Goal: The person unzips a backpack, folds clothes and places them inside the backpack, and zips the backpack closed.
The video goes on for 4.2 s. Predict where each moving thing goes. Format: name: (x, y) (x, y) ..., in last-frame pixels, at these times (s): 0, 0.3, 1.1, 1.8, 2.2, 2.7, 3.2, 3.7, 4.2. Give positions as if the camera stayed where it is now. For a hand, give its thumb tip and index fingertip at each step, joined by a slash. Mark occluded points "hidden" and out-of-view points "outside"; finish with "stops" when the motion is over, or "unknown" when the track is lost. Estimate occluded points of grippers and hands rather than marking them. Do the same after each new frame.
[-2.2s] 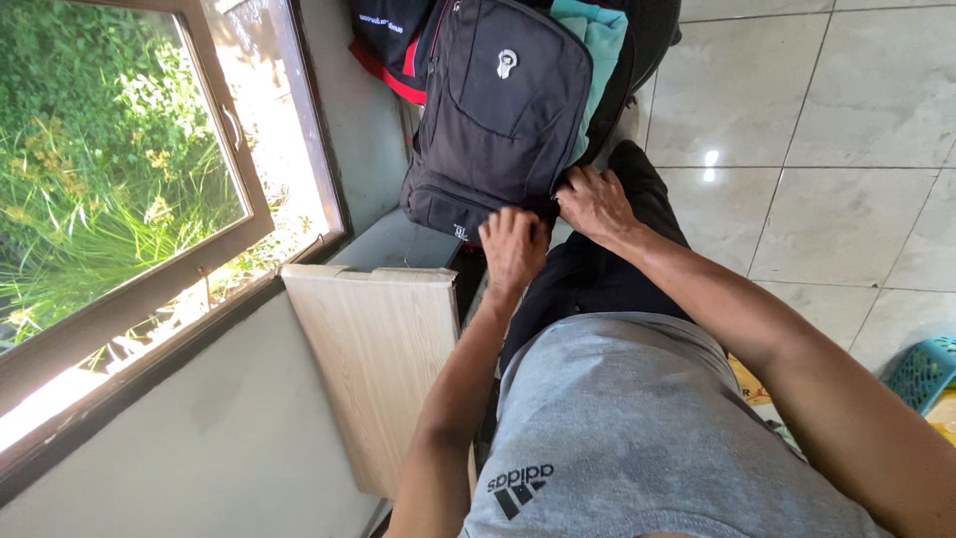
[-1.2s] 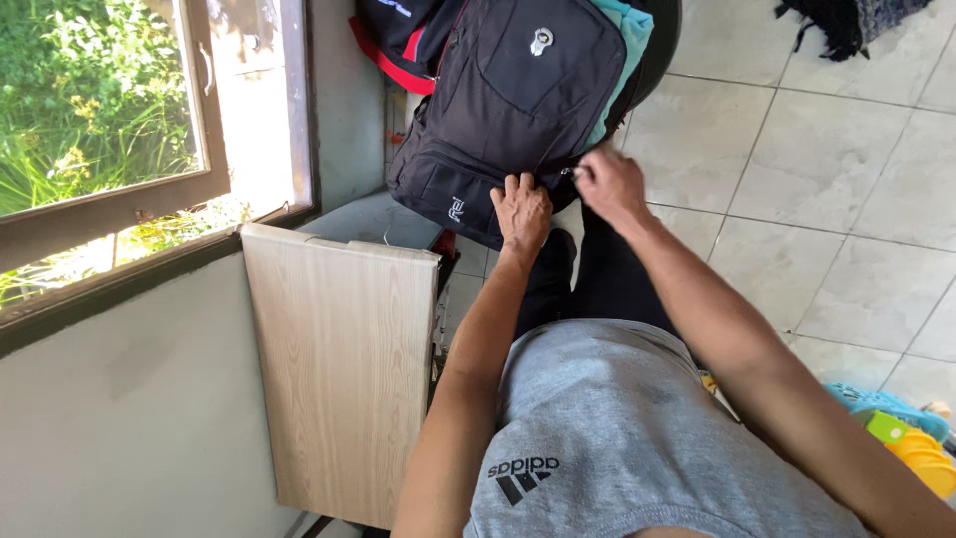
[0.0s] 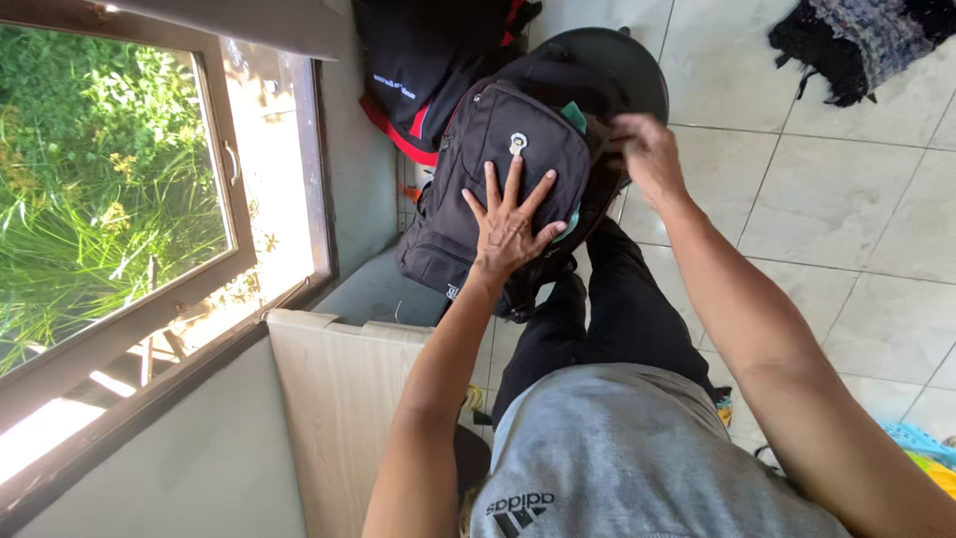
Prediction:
black backpack: (508, 179) (512, 185) (505, 187) (498, 185) (485, 188) (477, 196) (470, 202) (458, 210) (448, 216)
left hand: (570, 226)/(554, 172) (579, 220)/(557, 167) (578, 191)/(569, 156) (584, 188)/(575, 147) (581, 162)/(552, 122) (564, 160)/(545, 130) (534, 139)/(494, 116) (462, 168)/(426, 151) (467, 157)/(432, 142)
right hand: (621, 140)/(613, 124) (606, 156)/(597, 143) (601, 153)/(606, 135) (594, 147)/(606, 146) (555, 108)/(553, 98) (533, 120)/(550, 120) (527, 97)/(540, 97) (512, 117)/(522, 113) (451, 113)/(441, 123)

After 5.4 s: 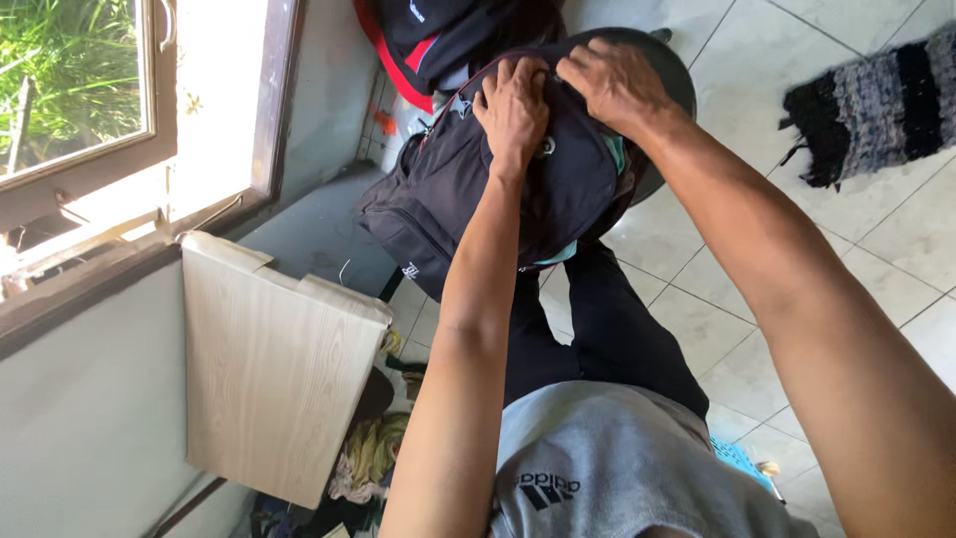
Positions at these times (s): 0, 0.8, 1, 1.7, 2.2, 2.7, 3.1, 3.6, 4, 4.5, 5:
black backpack: (503, 176) (550, 191) (551, 188) (531, 190) (537, 197) (535, 197) (536, 202) (540, 198) (540, 192) (533, 187) (531, 190)
teal garment: (617, 152) (630, 176) (632, 182) (659, 242) (659, 242) (659, 242) (684, 248) (708, 256) (721, 253) stops
left hand: (539, 85)/(538, 74) (593, 232)/(589, 180) (594, 226)/(598, 178) (596, 218)/(602, 176) (612, 234)/(605, 170) (577, 224)/(598, 166) (574, 225)/(596, 164) (580, 223)/(603, 164) (594, 227)/(619, 183) (548, 271)/(534, 269) (543, 273)/(541, 272)
right hand: (585, 82)/(569, 77) (622, 217)/(641, 171) (617, 209)/(612, 175) (564, 273)/(571, 257) (540, 263)/(550, 259) (557, 268)/(561, 267) (557, 270)/(555, 264) (566, 259)/(562, 247) (566, 277)/(570, 268) (561, 275)/(570, 272) (590, 253)/(599, 259)

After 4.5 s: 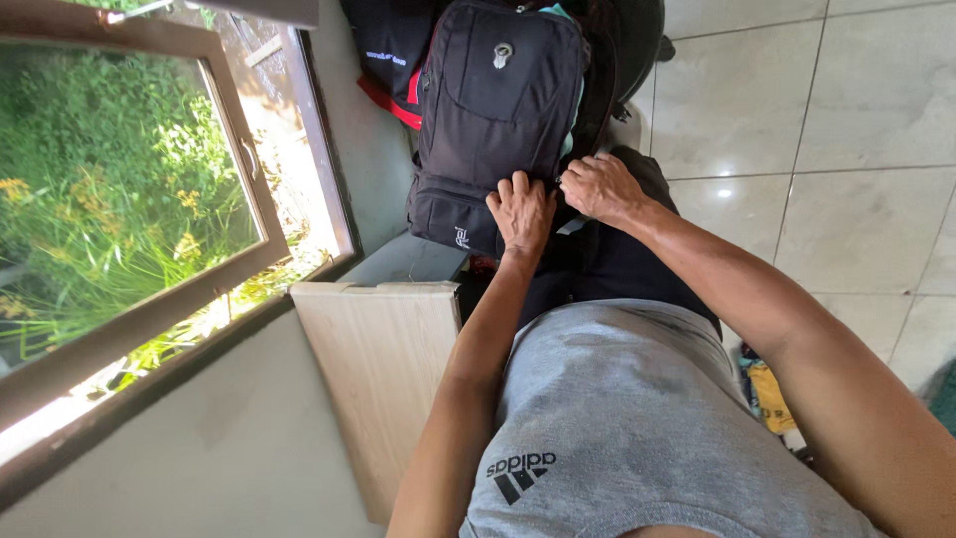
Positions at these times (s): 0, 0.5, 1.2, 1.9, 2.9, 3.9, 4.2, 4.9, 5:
black backpack: (500, 120) (502, 124) (509, 120) (499, 108) (496, 139) (489, 139) (498, 135) (505, 120) (504, 124)
left hand: (553, 193)/(539, 196) (548, 197)/(548, 197) (552, 165)/(536, 148) (564, 111)/(540, 68) (576, 107)/(538, 66) (580, 87)/(581, 50) (597, 70)/(602, 53) (591, 55)/(594, 53) (591, 49)/(590, 36)
right hand: (565, 191)/(572, 184) (587, 158)/(597, 159) (612, 85)/(615, 73) (576, 86)/(574, 79) (584, 50)/(579, 55) (624, 82)/(620, 80) (635, 68)/(629, 63) (609, 126)/(605, 120) (611, 129)/(610, 123)

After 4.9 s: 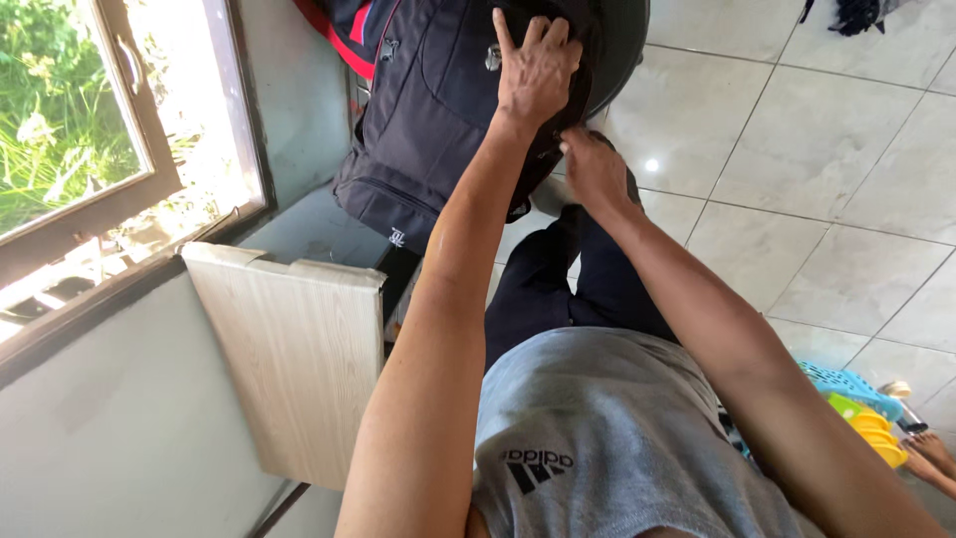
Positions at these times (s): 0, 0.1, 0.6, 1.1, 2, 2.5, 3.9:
black backpack: (463, 108) (462, 112) (464, 117) (467, 114) (422, 162) (409, 171) (390, 179)
left hand: (566, 62)/(569, 60) (570, 58)/(570, 42) (528, 140)/(528, 85) (545, 124)/(546, 80) (455, 264)/(418, 237) (474, 262)/(468, 256) (437, 257)/(446, 254)
right hand: (570, 143)/(567, 135) (570, 145)/(570, 138) (559, 130)/(568, 119) (562, 131)/(570, 132) (602, 193)/(602, 176) (637, 173)/(644, 159) (443, 253)/(438, 248)

